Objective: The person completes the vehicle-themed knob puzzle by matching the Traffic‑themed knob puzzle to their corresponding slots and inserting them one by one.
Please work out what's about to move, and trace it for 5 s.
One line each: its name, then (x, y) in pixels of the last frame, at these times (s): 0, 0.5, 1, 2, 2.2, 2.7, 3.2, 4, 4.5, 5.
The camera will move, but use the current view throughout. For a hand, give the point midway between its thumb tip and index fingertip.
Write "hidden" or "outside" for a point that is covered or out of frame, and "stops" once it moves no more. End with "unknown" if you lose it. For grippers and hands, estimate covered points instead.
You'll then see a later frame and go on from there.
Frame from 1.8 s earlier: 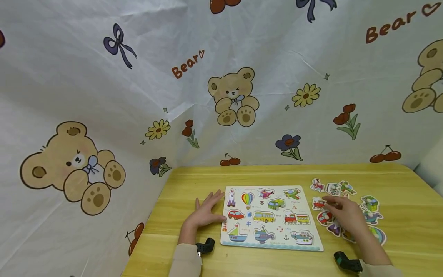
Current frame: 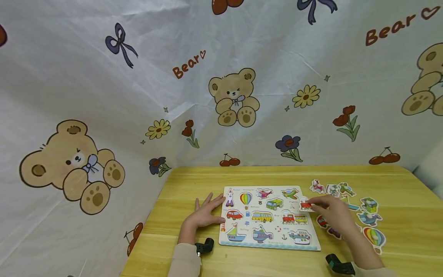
red train puzzle piece: (311, 205) (300, 212) (294, 217) stops
right hand: (313, 206) (302, 212) (295, 217) (294, 219) (294, 219) (295, 218) (320, 206) (329, 221) stops

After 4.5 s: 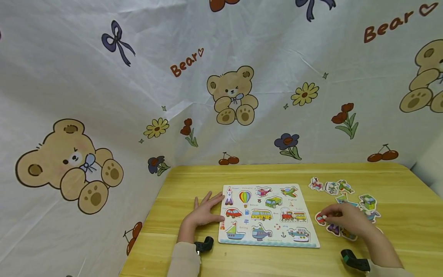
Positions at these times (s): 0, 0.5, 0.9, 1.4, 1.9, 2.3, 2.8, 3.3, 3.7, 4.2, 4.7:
red car puzzle piece: (323, 218) (324, 218) (323, 213) (315, 209) (293, 208) (276, 210) (258, 214) (247, 216) (243, 215) (237, 214) (232, 213)
right hand: (326, 219) (326, 218) (327, 214) (318, 209) (296, 209) (279, 212) (261, 216) (249, 216) (245, 216) (240, 216) (235, 215)

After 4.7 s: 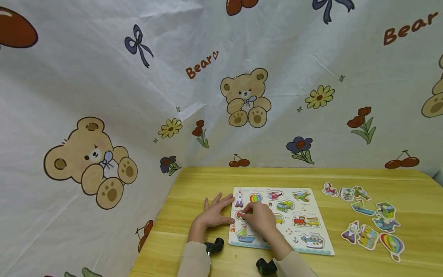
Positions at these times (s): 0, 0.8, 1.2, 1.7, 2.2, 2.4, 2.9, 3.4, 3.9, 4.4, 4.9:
right hand: (246, 217) (245, 216) (245, 216) (245, 216) (245, 217) (245, 218) (247, 213) (258, 206) (279, 197) (303, 193) (322, 195)

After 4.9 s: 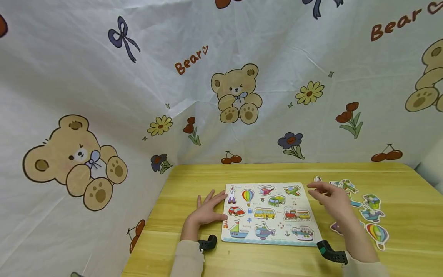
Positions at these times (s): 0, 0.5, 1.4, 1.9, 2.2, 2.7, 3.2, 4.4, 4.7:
purple and white rocket puzzle piece: (336, 227) (336, 227) (336, 227) (339, 225) (339, 224) (339, 222) (333, 214) (279, 190) (264, 190)
right hand: (312, 189) (338, 198) (344, 219) (342, 219) (341, 220) (343, 216) (336, 210) (282, 189) (268, 189)

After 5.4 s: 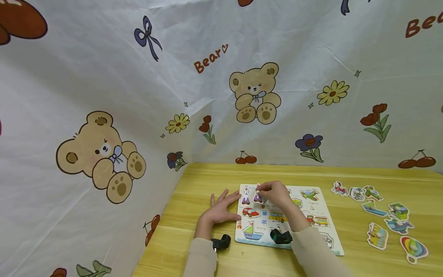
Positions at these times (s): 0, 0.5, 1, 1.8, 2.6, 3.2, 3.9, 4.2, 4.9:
purple and white rocket puzzle piece: (258, 194) (250, 196) (248, 196) stops
right hand: (261, 193) (253, 194) (250, 195) (248, 195) (248, 195) (262, 189) (293, 182) (310, 180) (340, 183)

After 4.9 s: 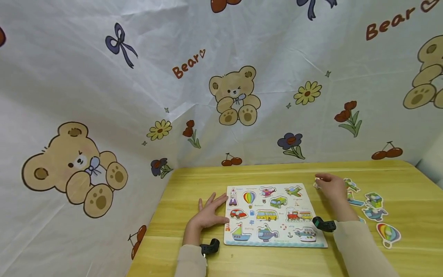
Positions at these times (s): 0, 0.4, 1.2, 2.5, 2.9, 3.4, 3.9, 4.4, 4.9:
pink helicopter puzzle piece: (320, 183) (320, 183) (318, 186) (288, 186) (283, 187) (281, 188) (277, 190) (271, 191) (268, 191)
right hand: (321, 178) (326, 180) (324, 184) (295, 184) (289, 186) (287, 187) (283, 189) (281, 190) (276, 189)

